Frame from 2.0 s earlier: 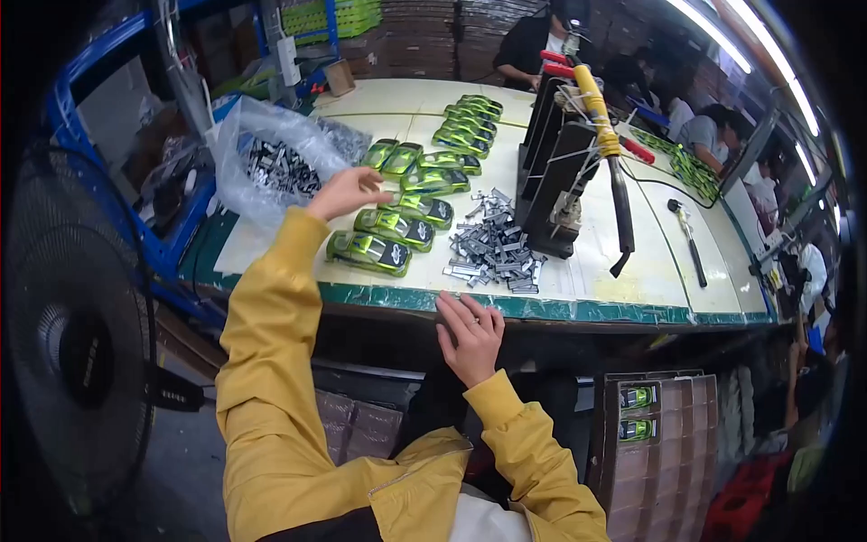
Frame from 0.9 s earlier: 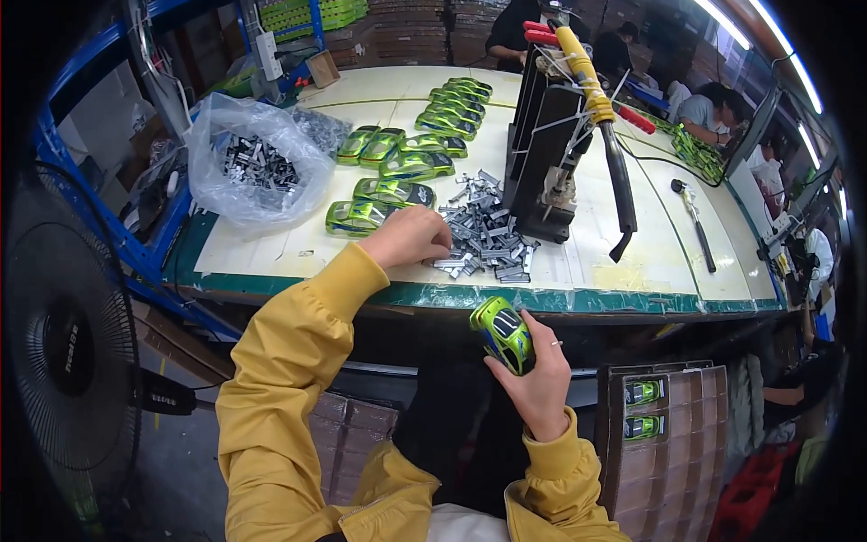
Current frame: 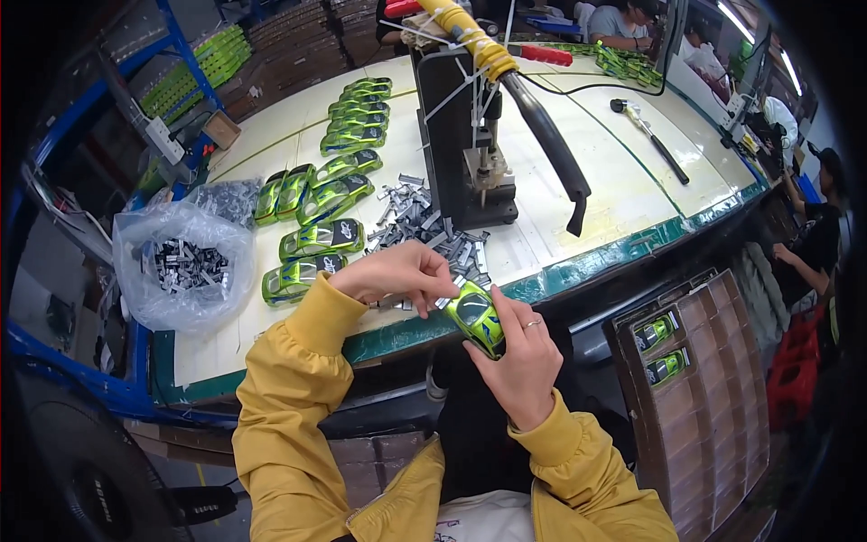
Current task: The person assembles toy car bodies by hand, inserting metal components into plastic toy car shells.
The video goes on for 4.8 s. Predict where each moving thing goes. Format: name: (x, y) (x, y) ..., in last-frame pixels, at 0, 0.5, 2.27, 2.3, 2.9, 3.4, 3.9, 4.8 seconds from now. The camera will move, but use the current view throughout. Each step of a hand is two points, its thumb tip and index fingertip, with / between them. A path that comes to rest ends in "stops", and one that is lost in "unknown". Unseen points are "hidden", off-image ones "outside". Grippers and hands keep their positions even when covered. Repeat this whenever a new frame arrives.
green toy car shell: (477, 318) (476, 313) (471, 311) (471, 311) (471, 314) (466, 315) (510, 340) (597, 290)
small silver spoiler piece: hidden hidden hidden hidden hidden hidden (422, 244) (391, 195)
left hand: (458, 291)/(442, 298) (457, 285)/(446, 284) (461, 279)/(448, 282) (463, 280)/(447, 281) (458, 283)/(441, 284) (447, 291)/(436, 289) (436, 251)/(434, 239) (397, 195)/(389, 199)
right hand: (479, 342)/(500, 290) (480, 337)/(492, 276) (483, 343)/(474, 260) (484, 343)/(474, 259) (483, 337)/(461, 263) (485, 337)/(451, 272) (500, 368)/(510, 301) (625, 251)/(585, 242)

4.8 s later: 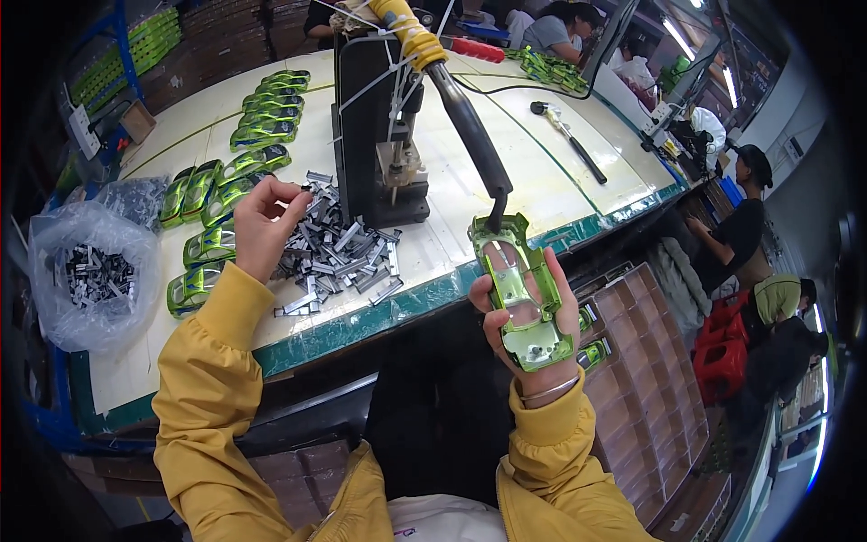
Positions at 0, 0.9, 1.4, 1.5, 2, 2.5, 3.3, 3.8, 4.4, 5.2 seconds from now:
green toy car shell: (520, 291) (528, 287) (529, 287) (530, 288) (512, 289) (512, 290) (514, 292) (515, 290) (520, 326) (605, 386)
small silver spoiler piece: (301, 196) (302, 193) (303, 195) (305, 196) (302, 187) (311, 188) (319, 193) (321, 193) (299, 190) (194, 224)
left hand: (307, 197)/(299, 201) (308, 197)/(300, 199) (309, 198)/(302, 201) (309, 199)/(301, 201) (305, 191)/(300, 187) (307, 198)/(304, 183) (313, 201)/(313, 187) (315, 203)/(315, 190) (293, 194)/(293, 182) (193, 209)/(198, 203)
right hand: (549, 251)/(507, 244) (558, 246)/(515, 238) (559, 244)/(518, 232) (558, 246)/(515, 235) (542, 247)/(484, 238) (544, 246)/(495, 237) (545, 248)/(497, 238) (547, 246)/(502, 232) (540, 291)/(498, 288) (612, 374)/(638, 364)

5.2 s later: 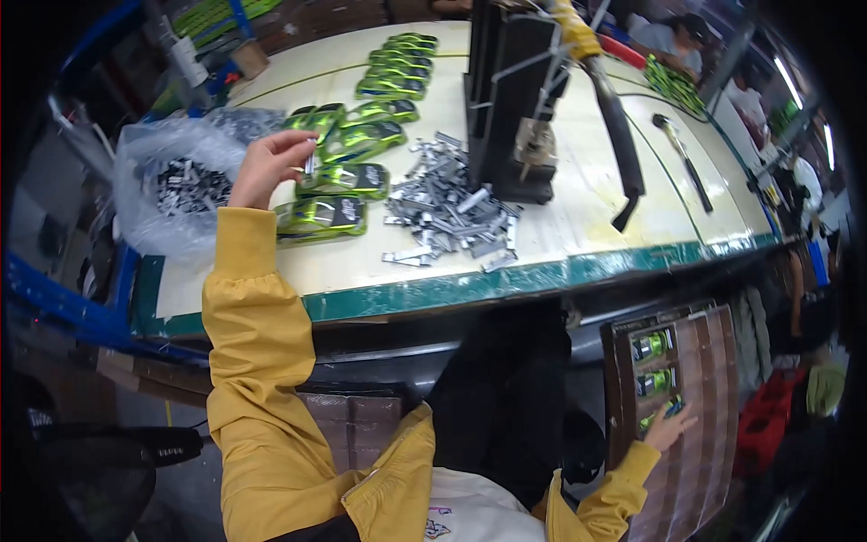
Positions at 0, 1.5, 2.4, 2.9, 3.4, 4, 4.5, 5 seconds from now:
green toy car shell: (320, 217) (320, 217) (305, 263) (364, 298) (588, 308) (614, 292) (625, 290) (634, 289)
small silver spoiler piece: (310, 157) (271, 219) hidden hidden hidden hidden hidden hidden
small silver spoiler piece: hidden hidden hidden hidden hidden (439, 156) (433, 156) (419, 147)
left hand: (312, 143)/(317, 139) (277, 211)/(276, 214) (307, 237)/(316, 215) (338, 217)/(347, 201) (417, 200)/(410, 192) (445, 165)/(427, 164) (438, 161)/(424, 164) (426, 152)/(424, 146)
right hand: (668, 405)/(693, 402) (682, 399)/(694, 393) (323, 289)/(295, 225) (366, 322)/(356, 257) (614, 276)/(585, 257) (641, 261)/(613, 235) (649, 256)/(623, 232) (655, 256)/(631, 236)

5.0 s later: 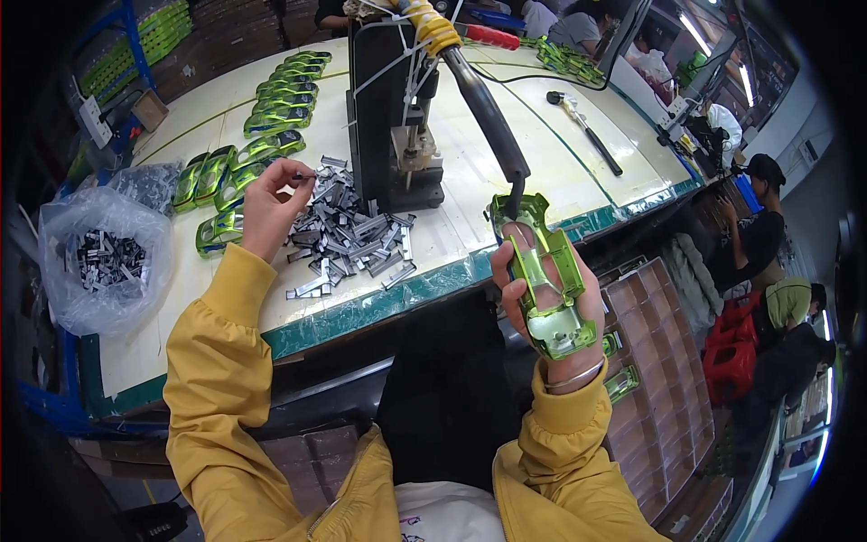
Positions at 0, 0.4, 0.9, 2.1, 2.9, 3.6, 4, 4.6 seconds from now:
green toy car shell: (540, 275) (539, 275) (537, 276) (530, 278) (530, 276) (520, 277) (559, 349) (632, 426)
small silver spoiler piece: (305, 178) (314, 168) (309, 164) (295, 164) (301, 159) (224, 173) (204, 229) hidden
left hand: (313, 181)/(310, 175) (312, 176)/(313, 164) (310, 180)/(304, 150) (302, 169)/(294, 173) (300, 169)/(298, 172) (225, 173)/(223, 179) (204, 222)/(202, 232) (182, 220)/(179, 228)
right hand: (560, 236)/(527, 222) (563, 234)/(528, 219) (566, 233)/(524, 221) (551, 234)/(517, 225) (553, 231)/(518, 221) (556, 233)/(514, 220) (618, 314)/(595, 296) (630, 418)/(652, 405)

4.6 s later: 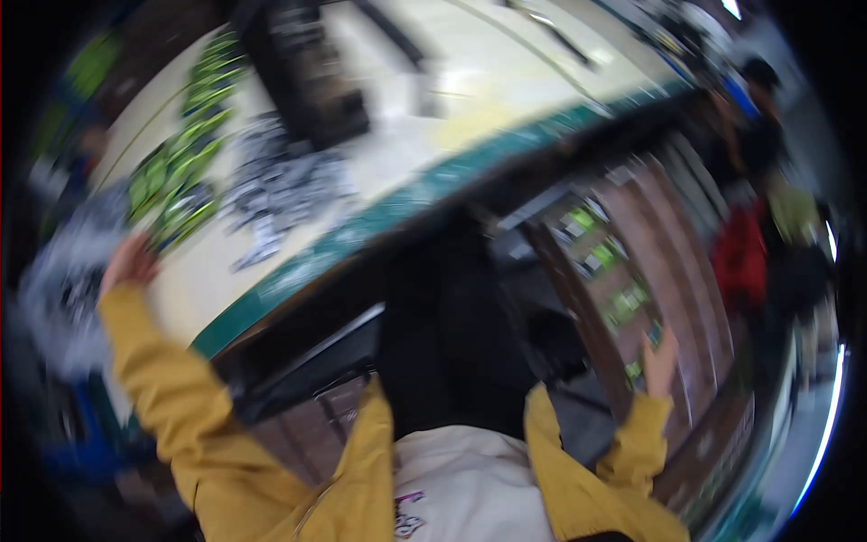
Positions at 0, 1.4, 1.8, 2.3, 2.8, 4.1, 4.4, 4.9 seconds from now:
green toy car shell: (625, 306) (642, 296) (629, 294) (626, 293) (637, 301) (551, 360) (563, 310) (626, 295)
green toy car shell: (642, 359) (636, 328) stops
small silver spoiler piece: hidden (640, 270) (631, 272) (630, 273) (605, 245) (485, 307) (562, 296) (637, 284)
left hand: (142, 232)/(141, 241) (135, 237)/(136, 223) (133, 237)/(136, 222) (133, 237)/(135, 222) (119, 324)/(126, 306) (495, 351)/(502, 270) (512, 327)/(509, 255) (432, 321)/(434, 276)
right hand: (643, 337)/(665, 321) (628, 296)/(655, 289) (628, 301)/(638, 289) (615, 290)/(636, 287) (614, 303)/(626, 266) (550, 358)/(520, 302) (537, 339)/(577, 289) (616, 294)/(652, 283)

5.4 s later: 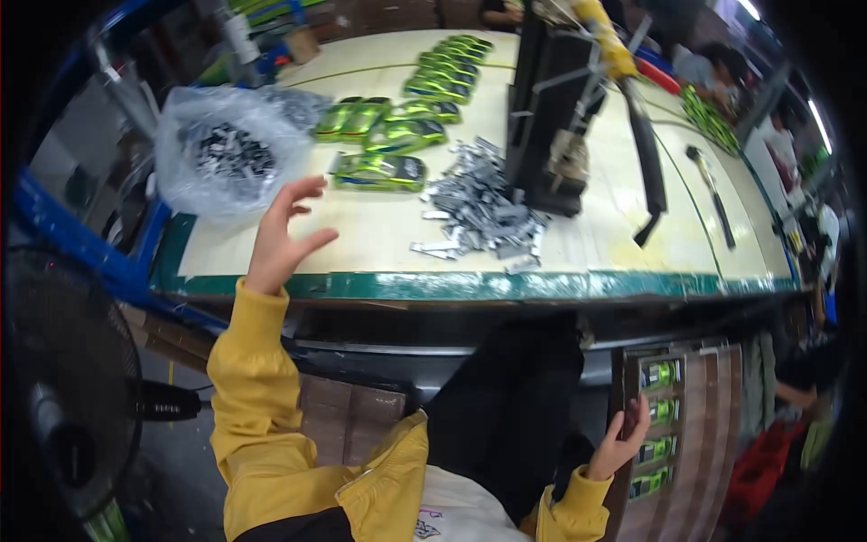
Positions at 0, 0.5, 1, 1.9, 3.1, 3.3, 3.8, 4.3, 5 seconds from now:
green toy car shell: (379, 171) (369, 187) (357, 259) (614, 310) (637, 302) stops
small silver spoiler piece: (337, 165) (328, 184) hidden hidden hidden hidden hidden hidden hidden
small silver spoiler piece: hidden hidden hidden hidden (457, 159) (457, 166) (454, 172) (443, 162) (436, 138)
left hand: (335, 232)/(322, 182) (345, 212)/(340, 149) (353, 299)/(368, 215) (426, 223)/(425, 212) (446, 165)/(461, 152) (449, 163)/(459, 151) (453, 179)/(463, 164) (439, 173)/(446, 163) (431, 135)/(427, 131)
right hand: (623, 413)/(644, 395) (452, 360)/(446, 324) (364, 296)/(338, 254) (647, 281)/(619, 256) (665, 271)/(640, 242) (667, 268)/(643, 243) stops

